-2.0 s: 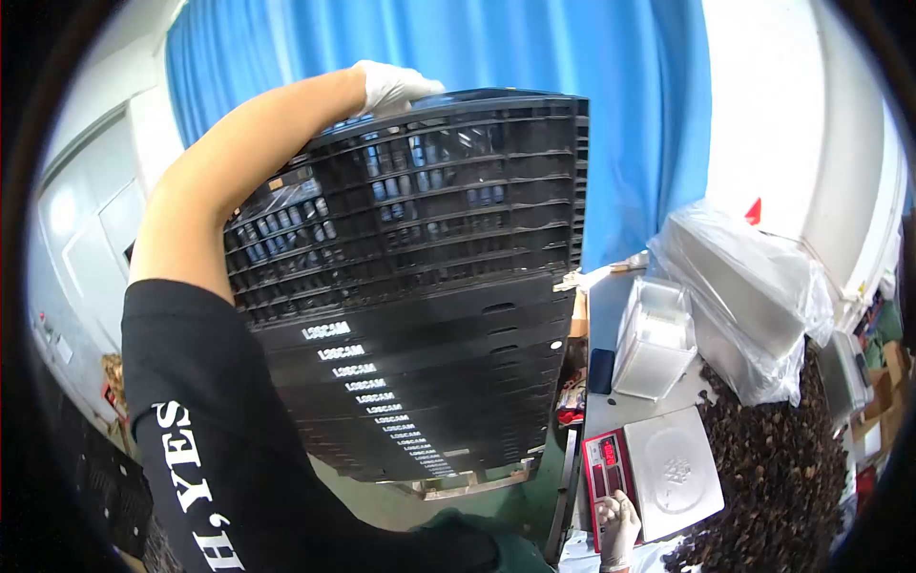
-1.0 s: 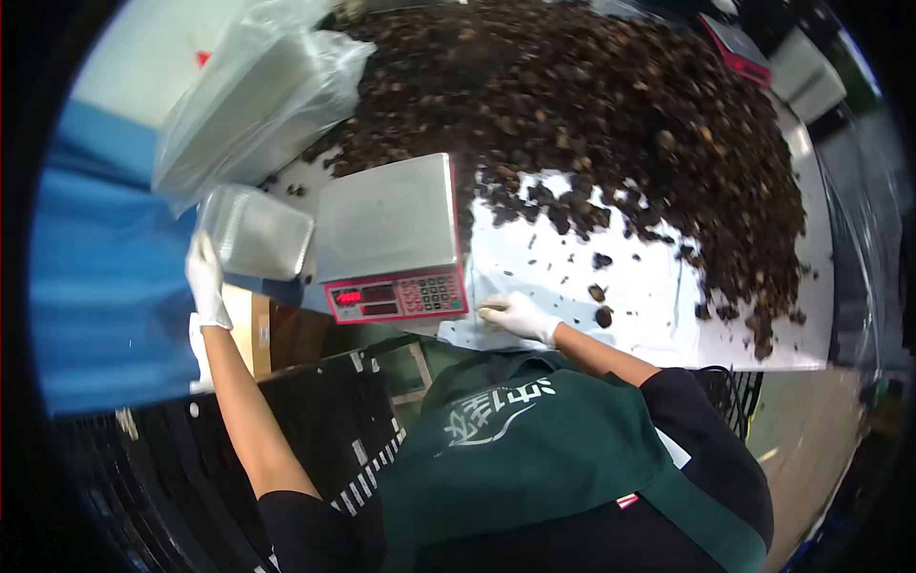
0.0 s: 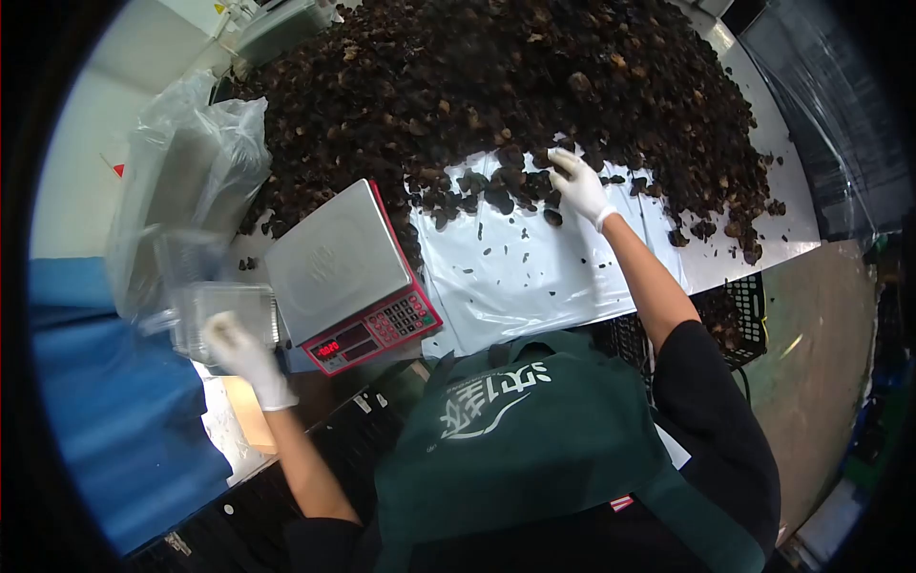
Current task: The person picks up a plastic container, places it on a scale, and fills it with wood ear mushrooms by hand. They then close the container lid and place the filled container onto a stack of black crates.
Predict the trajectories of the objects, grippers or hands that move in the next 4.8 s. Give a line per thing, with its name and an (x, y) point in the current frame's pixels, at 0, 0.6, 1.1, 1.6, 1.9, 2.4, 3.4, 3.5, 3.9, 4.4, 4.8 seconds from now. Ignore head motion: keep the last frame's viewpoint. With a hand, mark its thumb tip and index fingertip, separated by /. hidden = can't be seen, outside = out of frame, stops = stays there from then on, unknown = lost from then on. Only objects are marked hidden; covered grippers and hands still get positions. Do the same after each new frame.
clear plastic clamshell container: (193, 282) (336, 270) stops
left hand: (225, 313)/(228, 317) (467, 330)/(442, 291) (505, 329)/(454, 281) (508, 325)/(448, 283) stops
right hand: (553, 177)/(551, 153) (496, 208)/(481, 189) (544, 156)/(544, 135) (503, 310)/(478, 286) (475, 170)/(476, 138) (521, 277)/(505, 254) (515, 298)/(499, 258) (500, 311)/(480, 275) (575, 249)/(576, 204) (500, 328)/(484, 303) (553, 188)/(562, 155)

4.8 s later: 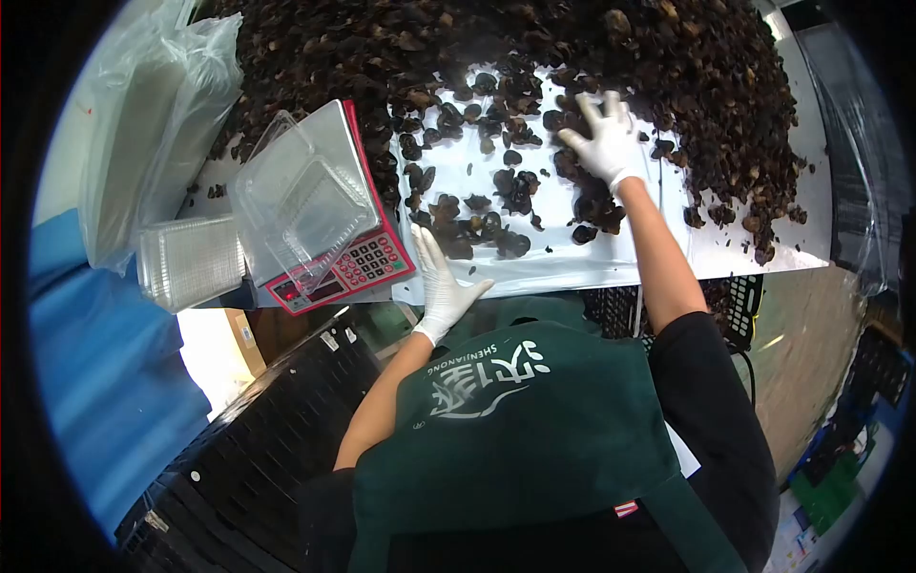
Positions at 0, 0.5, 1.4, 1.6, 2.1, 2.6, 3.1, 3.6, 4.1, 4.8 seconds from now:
handful of wood ear mushrooms: hidden (476, 217) (476, 217) (470, 212) (478, 209) (476, 188) (484, 172) (294, 228) (314, 220) (314, 220)
right hand: (565, 132)/(582, 96) (546, 204)/(547, 178) (602, 162)/(625, 135) (518, 192)/(517, 162) (520, 272)/(548, 195) (500, 209)/(491, 135) (492, 190)/(479, 162) (313, 233)/(279, 206) (324, 180)/(314, 164) (452, 152)/(450, 142)

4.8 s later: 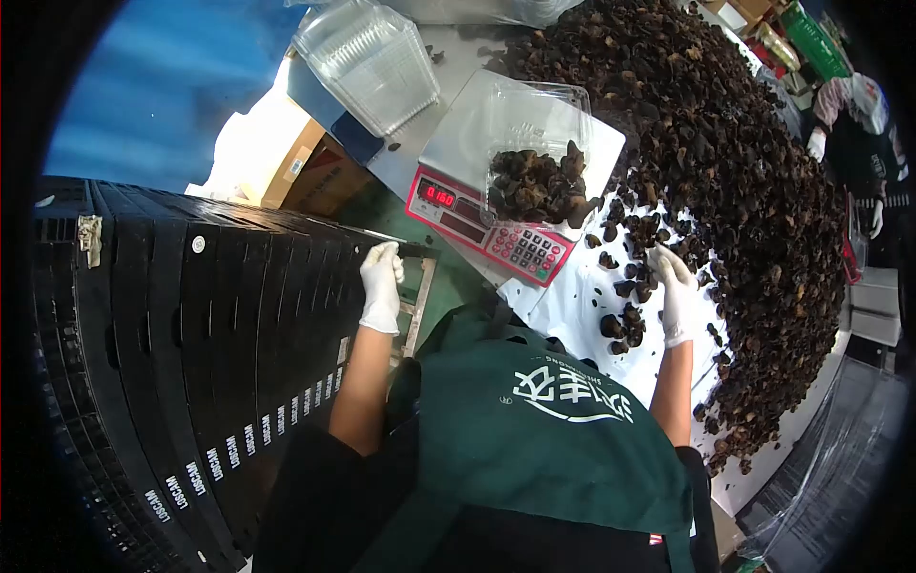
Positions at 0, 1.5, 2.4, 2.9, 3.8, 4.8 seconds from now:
left hand: (393, 244)/(396, 245) (458, 227)/(460, 220) (528, 184)/(529, 171) (510, 158)/(510, 150) (600, 319)/(606, 305) (544, 296)/(549, 284)
right hand: (662, 258)/(659, 247) (579, 101)/(588, 84) (656, 216)/(646, 216) (606, 189)/(602, 186) (693, 416)/(687, 417) (595, 188)/(594, 176)

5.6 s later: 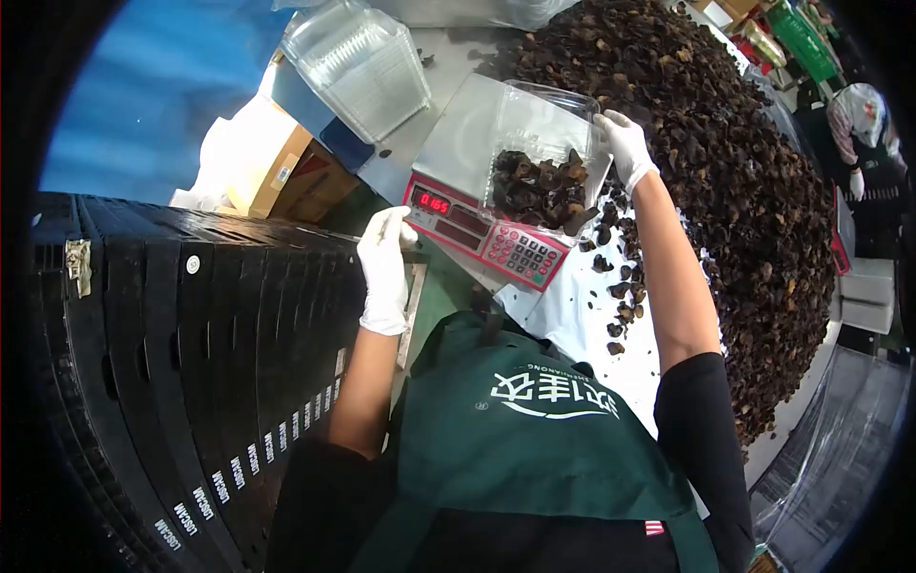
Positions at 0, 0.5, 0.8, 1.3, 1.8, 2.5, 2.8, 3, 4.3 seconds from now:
clear plastic clamshell container: (545, 159) (539, 188) (537, 190) (536, 184) (534, 188) (533, 189) (533, 189) (542, 191) (536, 197)
left hand: (397, 213)/(407, 210) (462, 206)/(481, 209) (489, 223)/(486, 215) (489, 221)/(481, 211) (490, 228)/(485, 220) (401, 134)/(400, 124) (508, 161)/(492, 134) (543, 185)/(520, 152) (450, 107)/(428, 94)
right hand: (593, 114)/(602, 110) (610, 207)/(613, 183) (594, 226)/(590, 219) (590, 219)/(591, 213) (590, 218)/(587, 213) (638, 246)/(629, 237) (597, 228)/(595, 213) (565, 220)/(570, 201) (644, 245)/(627, 242)

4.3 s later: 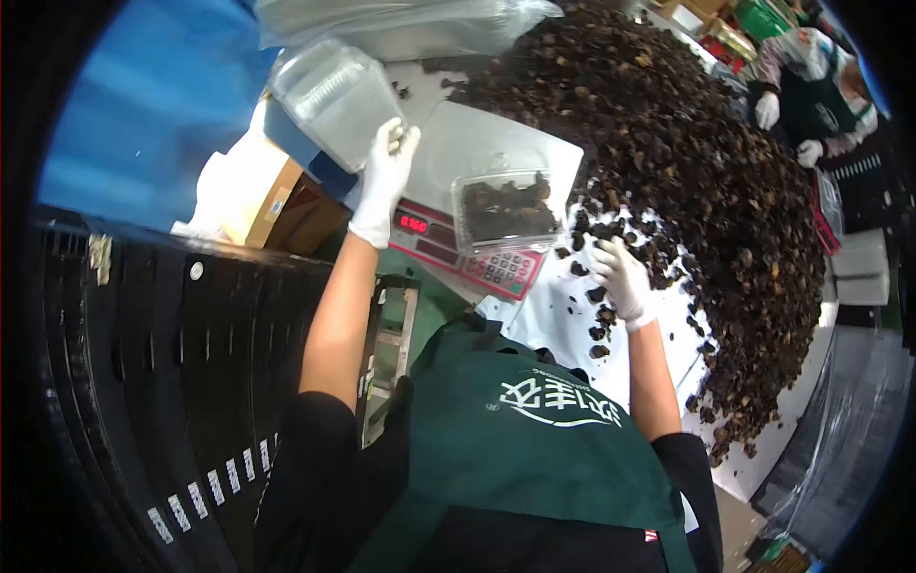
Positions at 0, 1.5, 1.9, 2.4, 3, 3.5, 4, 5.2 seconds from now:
clear plastic clamshell container: hidden (323, 90) (323, 90) (323, 90) (344, 99) (335, 40) (504, 177) (486, 179)
right hand: (614, 244)/(598, 244) (470, 217)/(452, 223) (460, 229)/(441, 235) (449, 245)/(432, 245) (589, 375)/(603, 357) (606, 326)/(611, 312) (609, 200)/(625, 173) (588, 336)/(590, 299)

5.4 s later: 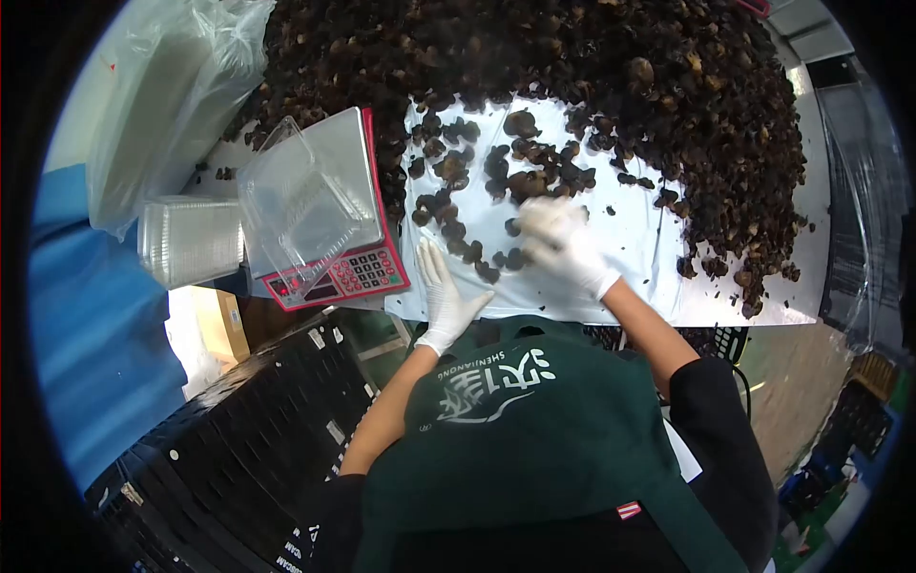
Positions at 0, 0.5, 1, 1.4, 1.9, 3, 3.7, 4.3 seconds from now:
handful of wood ear mushrooms: hidden hidden (463, 243) (458, 253) (475, 251) (443, 203) (282, 243) (282, 243)
left hand: (489, 292)/(428, 243) (487, 292)/(426, 245) (474, 294)/(405, 251) (472, 295)/(404, 250) (456, 292)/(415, 235) (441, 221)/(422, 185) (254, 279)/(215, 249) (266, 302)/(251, 291)
right hand: (531, 245)/(522, 220) (469, 256)/(465, 208) (482, 139)/(495, 100) (486, 277)/(459, 230) (518, 306)/(541, 230) (445, 220)/(428, 178) (428, 227)/(416, 172) (425, 245)/(408, 191)

